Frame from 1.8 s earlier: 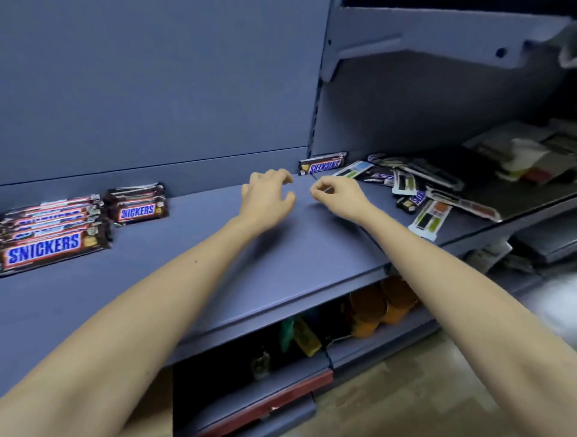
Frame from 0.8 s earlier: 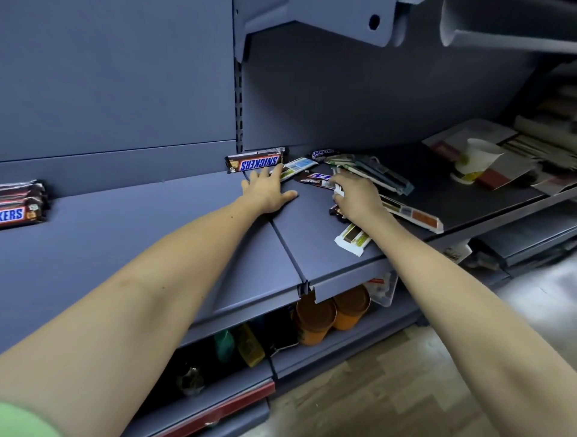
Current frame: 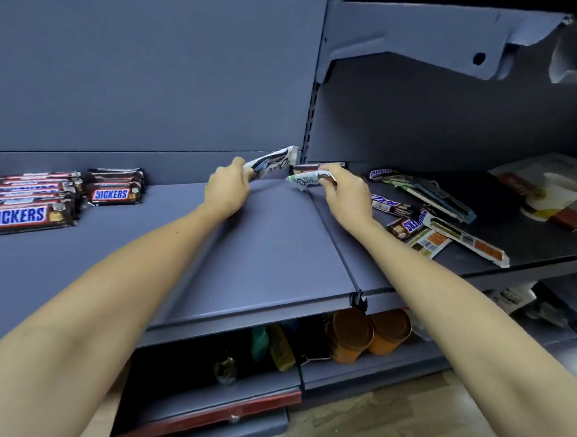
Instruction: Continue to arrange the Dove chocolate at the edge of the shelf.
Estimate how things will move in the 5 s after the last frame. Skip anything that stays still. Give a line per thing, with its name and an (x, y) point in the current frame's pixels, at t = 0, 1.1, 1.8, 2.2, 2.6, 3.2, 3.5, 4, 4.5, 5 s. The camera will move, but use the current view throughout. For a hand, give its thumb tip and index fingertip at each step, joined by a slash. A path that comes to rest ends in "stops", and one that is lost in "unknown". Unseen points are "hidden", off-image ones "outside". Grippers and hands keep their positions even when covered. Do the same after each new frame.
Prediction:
white and blue Dove bar: (271, 162) (128, 167) outside outside outside outside outside stops
white and orange Dove bar: (311, 178) (152, 222) (152, 222) (152, 222) (152, 222) (152, 222) (152, 222) (152, 222) (152, 222) (161, 217)
left hand: (243, 166)/(237, 170) (85, 195)/(90, 197) outside outside outside outside outside outside (48, 228)/(68, 222) (146, 221)/(148, 224)
right hand: (324, 178)/(320, 170) (136, 173)/(137, 186) outside outside outside outside outside outside (114, 212)/(114, 213) (190, 205)/(190, 199)

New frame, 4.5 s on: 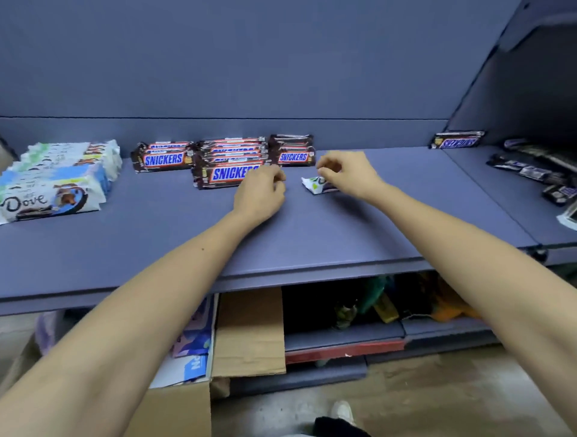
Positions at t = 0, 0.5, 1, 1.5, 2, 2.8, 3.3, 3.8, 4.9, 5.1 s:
white and orange Dove bar: (321, 185) (343, 178) (340, 178) (272, 176) (157, 185) (44, 207) stops
left hand: (277, 181)/(281, 178) (330, 180)/(328, 183) (337, 191)/(330, 177) (263, 179)/(265, 166) (94, 215)/(68, 189) (73, 231)/(81, 231) (76, 229)/(83, 229) (143, 175)/(156, 177) (491, 162)/(491, 153) (476, 151)/(474, 133)
right hand: (325, 170)/(318, 171) (372, 167)/(366, 162) (357, 154)/(349, 147) (283, 176)/(283, 178) (164, 183)/(169, 187) (48, 199)/(64, 197) (54, 194)/(54, 183) (219, 175)/(213, 178) (553, 177)/(554, 159) (544, 174)/(547, 156)

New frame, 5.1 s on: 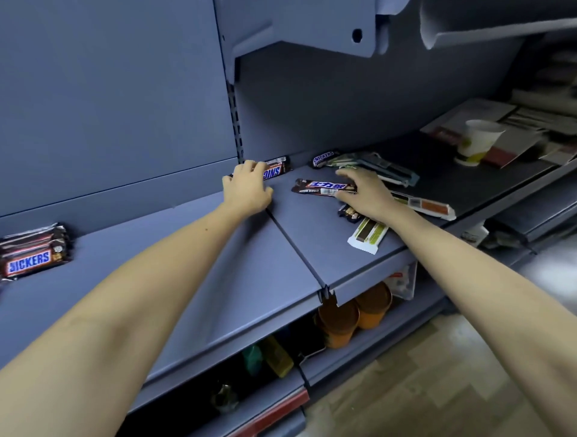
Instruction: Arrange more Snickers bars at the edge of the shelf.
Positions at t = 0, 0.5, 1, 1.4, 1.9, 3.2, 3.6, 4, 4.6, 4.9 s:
brown Snickers bar: (270, 169) (273, 178) (270, 180) (185, 188) (73, 231) (53, 277) outside outside outside outside
brown Snickers bar: (325, 187) (323, 188) (315, 187) (234, 200) (117, 256) (134, 259) stops
left hand: (266, 186)/(262, 166) (260, 183)/(253, 172) (265, 185)/(252, 180) (175, 200)/(167, 191) (64, 253)/(47, 237) (15, 268)/(4, 278) outside outside outside outside
right hand: (335, 192)/(336, 171) (324, 193)/(326, 177) (318, 195)/(318, 179) (240, 209)/(236, 191) (125, 258)/(116, 244) (50, 234)/(51, 242) outside outside outside outside

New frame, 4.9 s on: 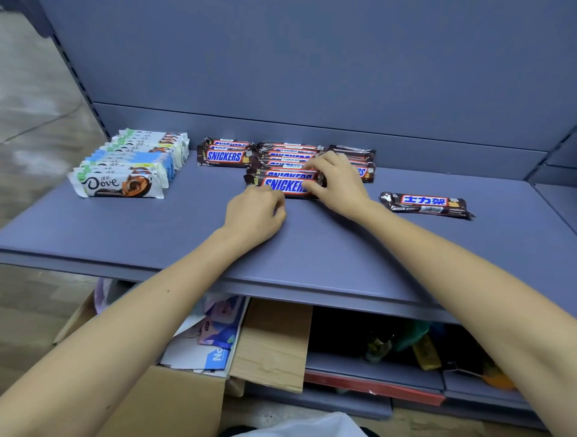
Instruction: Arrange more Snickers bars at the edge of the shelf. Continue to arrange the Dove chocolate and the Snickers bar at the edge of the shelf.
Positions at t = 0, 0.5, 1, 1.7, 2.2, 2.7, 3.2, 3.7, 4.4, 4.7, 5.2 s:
brown Snickers bar: (426, 205) (420, 201) (428, 199) (390, 177) (395, 174) (376, 186) (302, 210) (290, 192) (267, 189) stops
left hand: (281, 200)/(281, 201) (400, 203)/(397, 189) (428, 204)/(423, 183) (403, 180)/(405, 175) (398, 175)/(410, 184) (372, 178)/(376, 174) (294, 197)/(298, 190) (254, 209)/(257, 204) (414, 205)/(415, 205) outside outside
right hand: (303, 180)/(304, 165) (425, 207)/(431, 185) (451, 185)/(445, 198) (414, 182)/(406, 194) (404, 198)/(405, 196) (421, 186)/(439, 153) (321, 209)/(316, 200) (307, 188)/(305, 185) (443, 202)/(436, 193) outside outside

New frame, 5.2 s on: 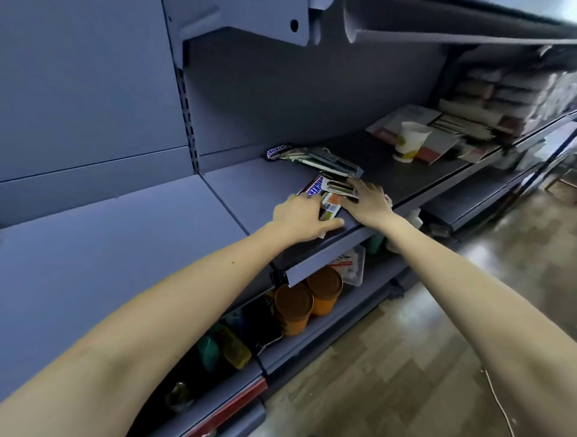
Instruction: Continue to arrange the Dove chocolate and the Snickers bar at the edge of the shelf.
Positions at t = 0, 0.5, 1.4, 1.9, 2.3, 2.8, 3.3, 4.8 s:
white and orange Dove bar: (330, 208) (308, 205) outside outside outside outside outside hidden
white and orange Dove bar: (344, 189) (328, 188) (49, 246) (33, 273) (65, 267) stops
left hand: (343, 219)/(317, 207) (300, 215)/(297, 191) outside outside outside outside outside outside
right hand: (336, 197)/(347, 178) (320, 197)/(328, 179) (46, 268)/(56, 247) (21, 295)/(31, 264) outside outside outside outside

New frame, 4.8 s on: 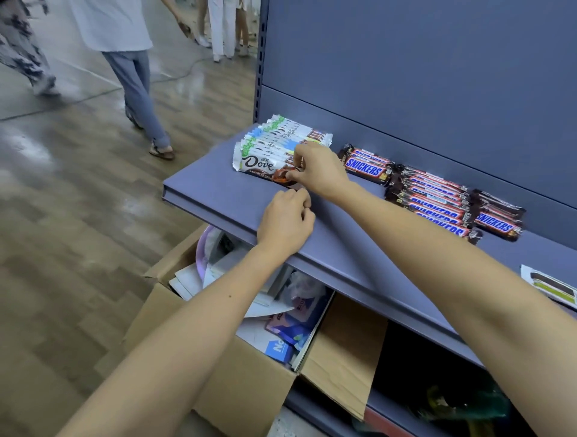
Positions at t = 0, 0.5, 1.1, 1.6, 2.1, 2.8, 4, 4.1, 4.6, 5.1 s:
white and orange Dove bar: (551, 286) (551, 286) (551, 286) (571, 289) outside (493, 206) (271, 172) (269, 171) (263, 169) (263, 169)
left hand: (304, 207)/(304, 207) (304, 208)/(305, 208) (471, 247)/(471, 244) (549, 281)/(549, 271) outside (501, 213)/(502, 215) (297, 207)/(294, 209) stops
right hand: (288, 173)/(298, 164) (305, 169)/(308, 162) (544, 279)/(557, 256) outside outside (506, 226)/(511, 241) (290, 181)/(308, 174) (288, 180)/(307, 173) (292, 185)/(314, 192) (289, 182)/(304, 191)

